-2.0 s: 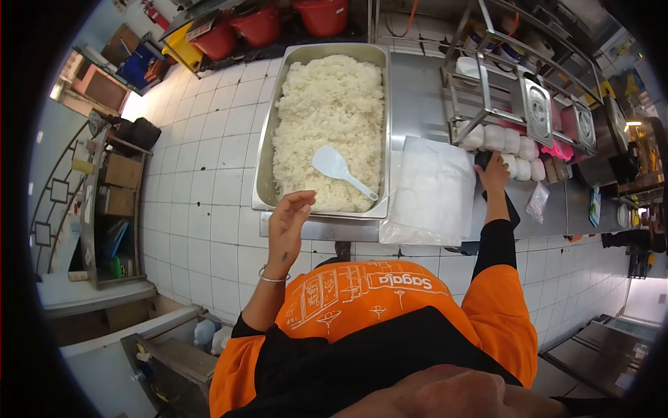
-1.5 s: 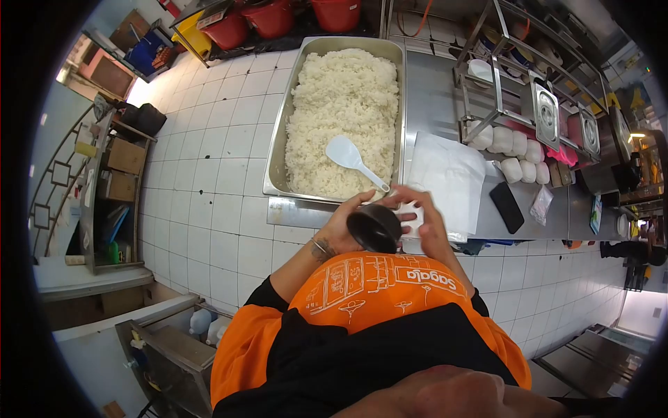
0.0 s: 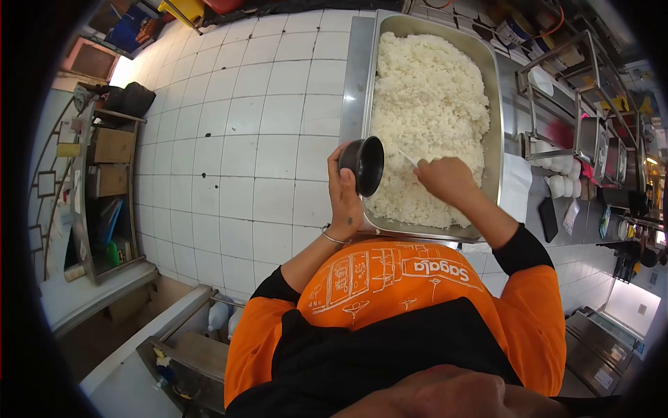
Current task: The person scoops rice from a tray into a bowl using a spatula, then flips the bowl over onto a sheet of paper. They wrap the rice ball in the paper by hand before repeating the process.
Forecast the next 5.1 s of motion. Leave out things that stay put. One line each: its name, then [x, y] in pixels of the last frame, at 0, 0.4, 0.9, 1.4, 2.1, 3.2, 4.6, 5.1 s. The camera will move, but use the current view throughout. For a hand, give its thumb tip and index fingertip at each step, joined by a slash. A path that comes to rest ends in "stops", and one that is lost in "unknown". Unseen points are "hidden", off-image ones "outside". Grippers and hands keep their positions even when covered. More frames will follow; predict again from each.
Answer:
small black bowl: [362, 165] [359, 163] [361, 174] [366, 172] [347, 173] [409, 181] [400, 152] [418, 180]
white plastic rice spatula: [408, 159] [410, 183] [427, 202] [415, 198] [435, 184] [430, 195] [475, 177] [441, 197]
molded rice ball: hidden hidden hidden hidden hidden hidden [413, 153] [426, 180]
left hand: [342, 164]/[350, 142] [332, 162]/[347, 141] [337, 175]/[346, 148] [361, 184]/[352, 148] [323, 174]/[339, 141] [412, 141]/[426, 154] [395, 122]/[419, 134] [423, 144]/[439, 169]
right hand: [419, 172]/[431, 173] [420, 197]/[436, 198] [429, 203]/[452, 209] [403, 197]/[415, 194] [431, 183]/[436, 181] [444, 205]/[445, 213] [491, 194]/[491, 170] [449, 216]/[445, 186]

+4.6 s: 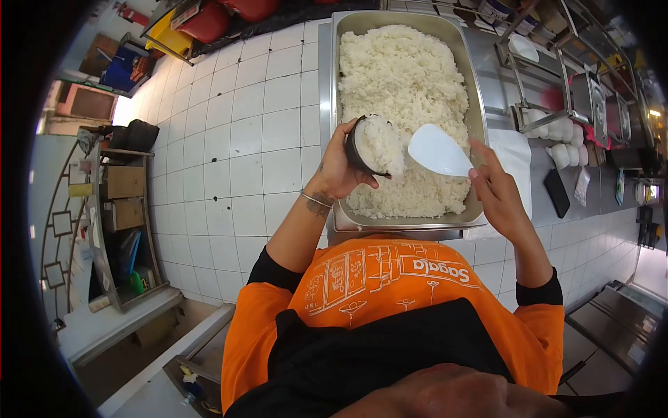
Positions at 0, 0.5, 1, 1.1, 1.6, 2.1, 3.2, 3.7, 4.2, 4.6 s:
small black bowl: [371, 146] [389, 171] [389, 151] [386, 150] [381, 157] [371, 158] [390, 169] [385, 159] [539, 174] [516, 173]
white plastic rice spatula: [448, 157] [412, 183] [450, 170] [444, 170] [396, 171] [397, 172] [398, 170] [419, 170] [415, 175] [415, 175]
molded rice ball: [379, 144] [394, 169] [395, 150] [389, 150] [389, 147] [378, 155] hidden [380, 159] hidden hidden
left hand: [352, 117]/[384, 125] [382, 132]/[408, 156] [372, 128]/[396, 135] [362, 122]/[387, 124] [365, 129]/[381, 124] [353, 133]/[369, 132] [375, 144]/[386, 132] [351, 138]/[375, 130] [423, 146]/[418, 125] [518, 213]/[523, 203]
right hand: [468, 172]/[466, 146] [424, 203]/[413, 171] [459, 165]/[442, 164] [458, 165]/[443, 162] [419, 192]/[406, 170] [405, 172]/[389, 169] [412, 182]/[404, 173] [427, 149]/[423, 141] [530, 171]/[539, 156] [495, 179]/[512, 152]

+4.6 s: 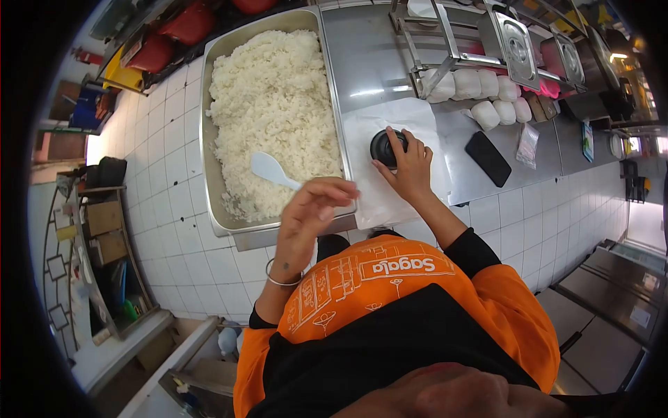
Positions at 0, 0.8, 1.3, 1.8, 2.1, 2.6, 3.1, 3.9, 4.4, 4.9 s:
small black bowl: [388, 148] [453, 125] stops
white wrapping paper sheet: [395, 165] [393, 162] [398, 175] [398, 180] [399, 184] [400, 184] [402, 184] [405, 171] [406, 177] [395, 182]
left hand: [331, 203]/[342, 189] [377, 205]/[378, 197] [385, 213]/[378, 209] [373, 219]/[374, 207] [365, 197]/[361, 197] [363, 179]/[358, 185] [396, 205]/[397, 188] [397, 201]/[400, 181] [396, 200]/[400, 181] [391, 198]/[393, 185]
right hand: [380, 160]/[392, 125] [445, 192]/[439, 184] [446, 198]/[450, 190] [448, 194]/[443, 187] [444, 179]/[444, 182] [437, 175]/[441, 177] [413, 181]/[406, 167] [420, 147]/[424, 136] [403, 158]/[399, 151] [404, 194]/[394, 180]

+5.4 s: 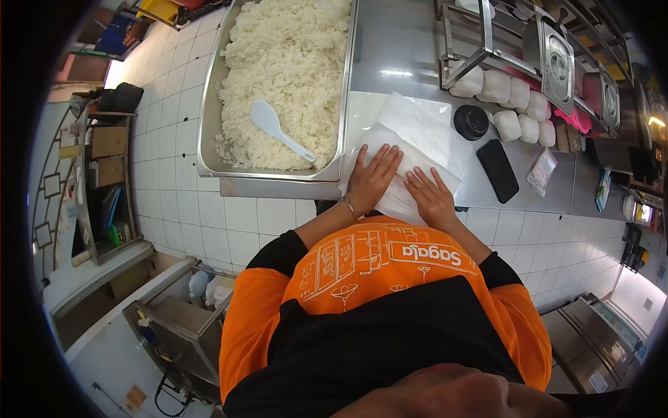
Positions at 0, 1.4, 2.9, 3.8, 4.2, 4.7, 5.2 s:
white wrapping paper sheet: [406, 170] [407, 159] [411, 154] [408, 156] [412, 157] [436, 163] [416, 162]
left hand: [391, 169]/[399, 151] [381, 160]/[385, 154] [382, 150]/[384, 143] [389, 160]/[383, 153] [391, 155]/[384, 156] [421, 172]/[416, 165] [416, 148]/[423, 153]
right hand: [419, 189]/[408, 176] [425, 185]/[427, 164] [435, 160]/[441, 152] [428, 160]/[434, 158] [436, 156]/[449, 158] [448, 149]/[445, 136] [438, 161]/[443, 149]

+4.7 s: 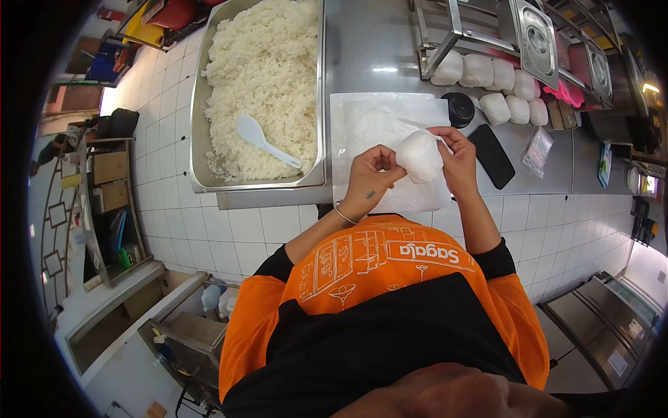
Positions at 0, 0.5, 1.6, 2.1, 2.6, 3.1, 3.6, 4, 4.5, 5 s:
small black bowl: [458, 110] [458, 110] [458, 110] [454, 109] [351, 183] [173, 183] [167, 163] [170, 161] [177, 161] [178, 160]
white plastic rice spatula: [262, 140] [262, 140] [262, 140] [262, 140] [262, 140] [254, 138] [252, 115] [239, 153] [228, 170] [221, 123]
white wrapping paper sheet: [420, 156] [399, 157] [492, 108] [499, 106] stops
left hand: [405, 166]/[399, 160] [396, 143]/[406, 147] [397, 155]/[390, 140] [380, 161]/[378, 129] [331, 130]/[393, 145] [156, 194]/[171, 168] [157, 169]/[168, 148] [157, 173]/[171, 148] [161, 174]/[178, 151] [162, 172]/[179, 150]
right hand: [431, 140]/[426, 127] [421, 153]/[425, 141] [495, 102]/[500, 105] [458, 119]/[455, 90] [381, 192]/[357, 132] [267, 145]/[268, 136] [250, 115]/[259, 109] [250, 161]/[248, 154] [230, 169]/[241, 164] [216, 129]/[231, 128]

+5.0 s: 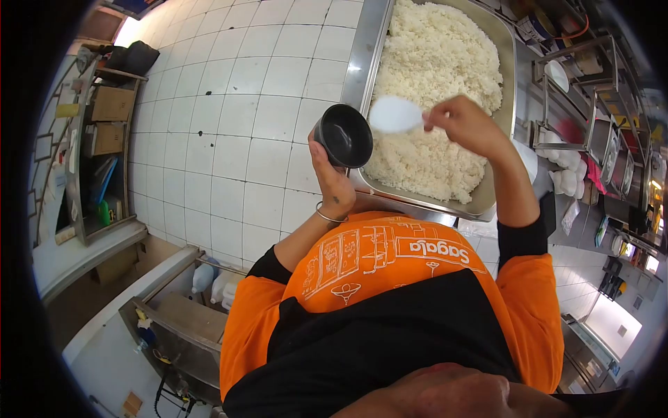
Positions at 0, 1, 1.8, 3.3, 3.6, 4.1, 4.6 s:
small black bowl: [343, 136] [347, 138] [346, 130] [419, 118] [410, 120] [401, 144] [414, 131]
white plastic rice spatula: [405, 116] [393, 159] [411, 133] [440, 142] [466, 129] [432, 156] [457, 148]
left hand: [305, 140]/[330, 119] [319, 142]/[330, 113] [317, 129]/[327, 109] [412, 82]/[424, 100] [402, 84]/[422, 101] [413, 99]/[424, 121] [412, 94]/[432, 121]
right hand: [413, 125]/[419, 129] [412, 175]/[421, 176] [425, 128]/[439, 127] [449, 173]/[454, 157] [484, 159]/[486, 141] [451, 182]/[443, 152] [487, 159]/[472, 147]

